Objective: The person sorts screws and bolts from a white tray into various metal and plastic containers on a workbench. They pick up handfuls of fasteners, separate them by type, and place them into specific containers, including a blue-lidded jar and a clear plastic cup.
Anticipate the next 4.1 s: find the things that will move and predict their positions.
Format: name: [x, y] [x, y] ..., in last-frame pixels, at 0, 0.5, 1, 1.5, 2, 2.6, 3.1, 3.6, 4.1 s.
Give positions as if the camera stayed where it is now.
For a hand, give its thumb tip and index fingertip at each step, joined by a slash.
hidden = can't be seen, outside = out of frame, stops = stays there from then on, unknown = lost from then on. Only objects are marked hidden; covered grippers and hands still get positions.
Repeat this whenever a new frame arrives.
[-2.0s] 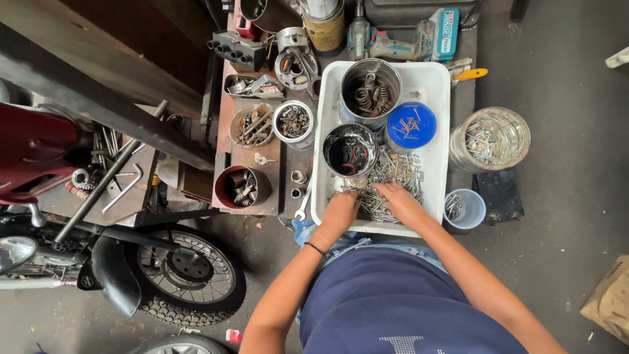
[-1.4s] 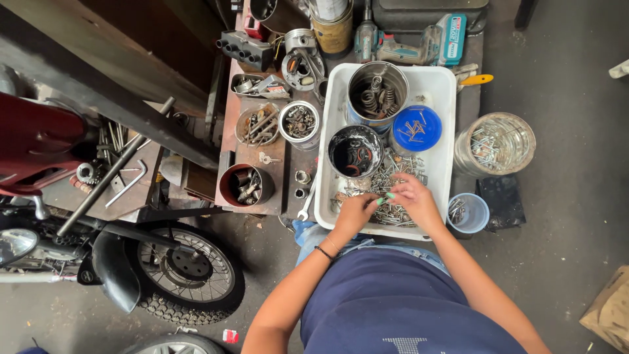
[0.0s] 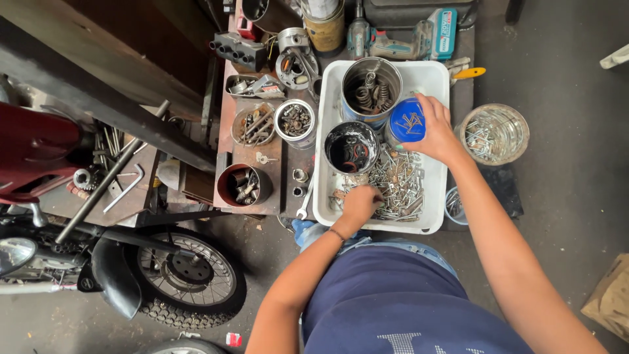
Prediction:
clear plastic cup: [455, 206] [455, 206] [462, 202] [479, 200] [356, 134] [299, 110] [278, 102] [276, 101] [297, 97]
bunch of silver bolts: [453, 205] [453, 205] [451, 202] [465, 199] [369, 136] hidden hidden hidden hidden
left hand: [380, 202]/[382, 200] [388, 198]/[391, 192] [397, 202]/[401, 199] [400, 193]/[399, 184] [332, 165]/[334, 157] [282, 110]/[294, 100] [268, 116]/[275, 102] [269, 114]/[271, 101] [282, 110]/[284, 104]
right hand: [401, 150]/[417, 94] [427, 151]/[448, 107] [435, 219]/[480, 186] [442, 212]/[474, 185] [354, 154]/[379, 116] [315, 110]/[297, 99] [286, 122]/[275, 114] [291, 111]/[275, 101] [327, 107]/[295, 86]

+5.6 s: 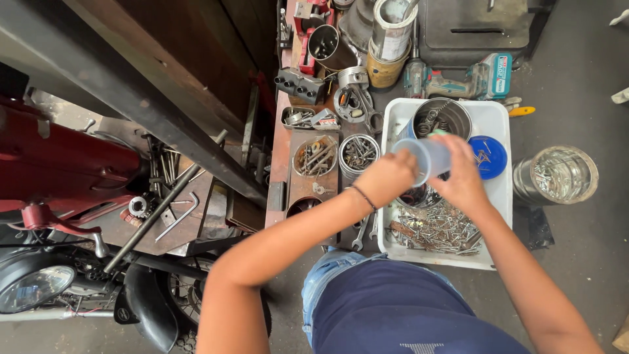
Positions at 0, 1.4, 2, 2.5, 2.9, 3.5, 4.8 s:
clear plastic cup: [423, 160] [463, 163] [486, 168] [548, 183] [493, 208] [459, 208] [478, 186]
left hand: [404, 173]/[405, 176] [365, 166]/[362, 146] [372, 175]/[370, 152] [375, 176]/[371, 152] [445, 233]/[421, 159] [470, 233]/[444, 185] [497, 199]/[464, 159]
right hand: [424, 180]/[436, 136] [456, 180]/[496, 144] [474, 186]/[524, 156] [517, 200]/[595, 176] [466, 230]/[524, 192] [466, 187]/[504, 140] [516, 181]/[491, 168]

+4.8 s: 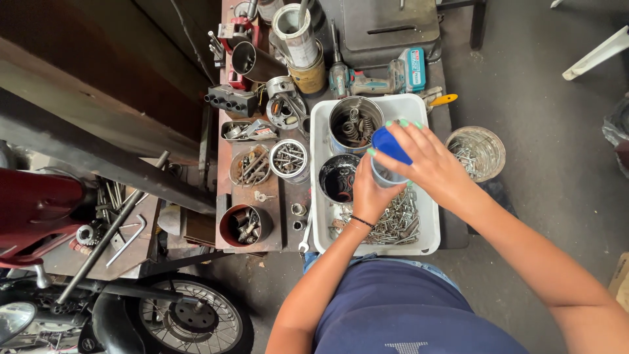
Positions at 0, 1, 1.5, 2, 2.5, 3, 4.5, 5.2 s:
clear plastic cup: [388, 171] [382, 169] [368, 178] [431, 181] [485, 221] [466, 218] stops
blue-lidded jar: [393, 145] [420, 114] [393, 149] [400, 153] stops
bunch of small copper nails: hidden [383, 170] [362, 171] [425, 194] [443, 209] [456, 219] [456, 219] hidden
left hand: [406, 182]/[374, 147] [398, 186]/[366, 147] [381, 192]/[353, 157] [433, 210]/[412, 155] [393, 224]/[398, 219] [387, 218]/[384, 216] [385, 231]/[382, 228] [376, 228]/[379, 231]
right hand: [413, 161]/[372, 152] [399, 138]/[428, 101] [380, 167]/[406, 124] [421, 213]/[441, 150] [457, 235]/[492, 209] [466, 242]/[499, 211] [477, 172]/[477, 158] [400, 234]/[384, 214]

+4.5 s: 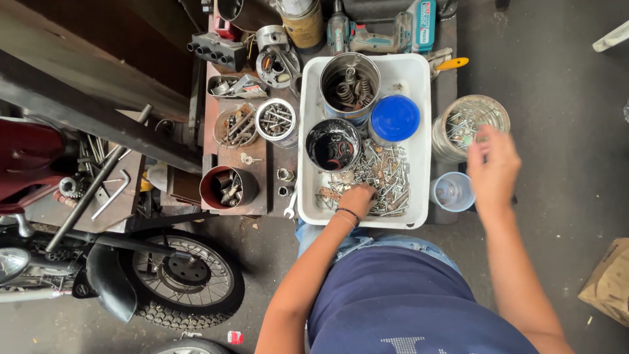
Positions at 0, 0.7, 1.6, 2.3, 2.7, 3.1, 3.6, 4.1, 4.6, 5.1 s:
left hand: [375, 201]/[372, 198] [366, 197]/[369, 200] [371, 198]/[372, 192] [384, 180]/[381, 170] [381, 204]/[387, 194] [392, 206]/[400, 204] [389, 202]/[394, 195] [256, 141]/[251, 130] [237, 127]/[234, 125] [306, 182]/[309, 177]
right hand: [476, 145]/[478, 129] [389, 205]/[374, 183] [489, 139]/[486, 130] [421, 171]/[409, 161] [493, 134]/[500, 116] [453, 162]/[459, 148] [429, 173]/[429, 158] [412, 167]/[408, 154] [393, 179]/[392, 167] [363, 176]/[357, 168]

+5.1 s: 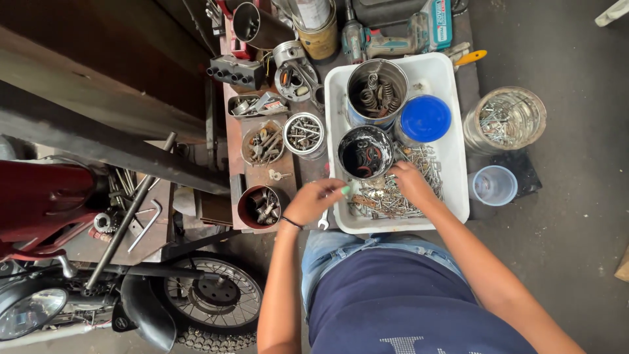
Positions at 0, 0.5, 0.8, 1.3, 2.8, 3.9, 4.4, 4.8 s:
left hand: [348, 191]/[347, 185] [382, 208]/[381, 204] [392, 196]/[397, 190] [419, 181]/[419, 172] [425, 186]/[423, 187] [391, 187]/[398, 183] [407, 186]/[406, 182] [416, 189]/[411, 169]
right hand: [393, 178]/[386, 171] [401, 181]/[392, 174] [420, 178]/[415, 174] [432, 181]/[429, 170] [513, 168]/[514, 163] [528, 142]/[534, 133] [452, 179]/[448, 168] [430, 176]/[425, 169]

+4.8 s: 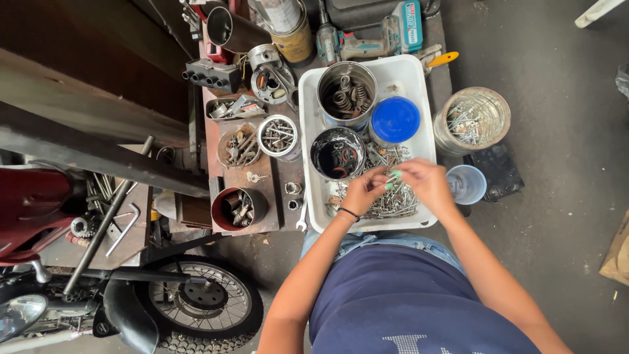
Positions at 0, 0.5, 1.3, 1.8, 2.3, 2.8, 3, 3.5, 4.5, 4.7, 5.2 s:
left hand: [391, 188]/[386, 168] [371, 191]/[376, 180] [405, 172]/[402, 157] [380, 200]/[397, 194] [394, 206]/[395, 180] [394, 204]/[394, 177] [392, 206]/[394, 180] [394, 200]/[389, 182] [407, 171]/[405, 171] [419, 182]/[414, 171] [371, 170]/[395, 166]
right hand: [401, 174]/[396, 168] [509, 127]/[505, 113] [423, 162]/[421, 157] [500, 132]/[504, 118] [450, 161]/[454, 149] [449, 165]/[451, 155] [448, 165]/[450, 156] [445, 168]/[444, 162] [403, 162]/[393, 165] [406, 163]/[397, 166] [413, 152]/[400, 158]

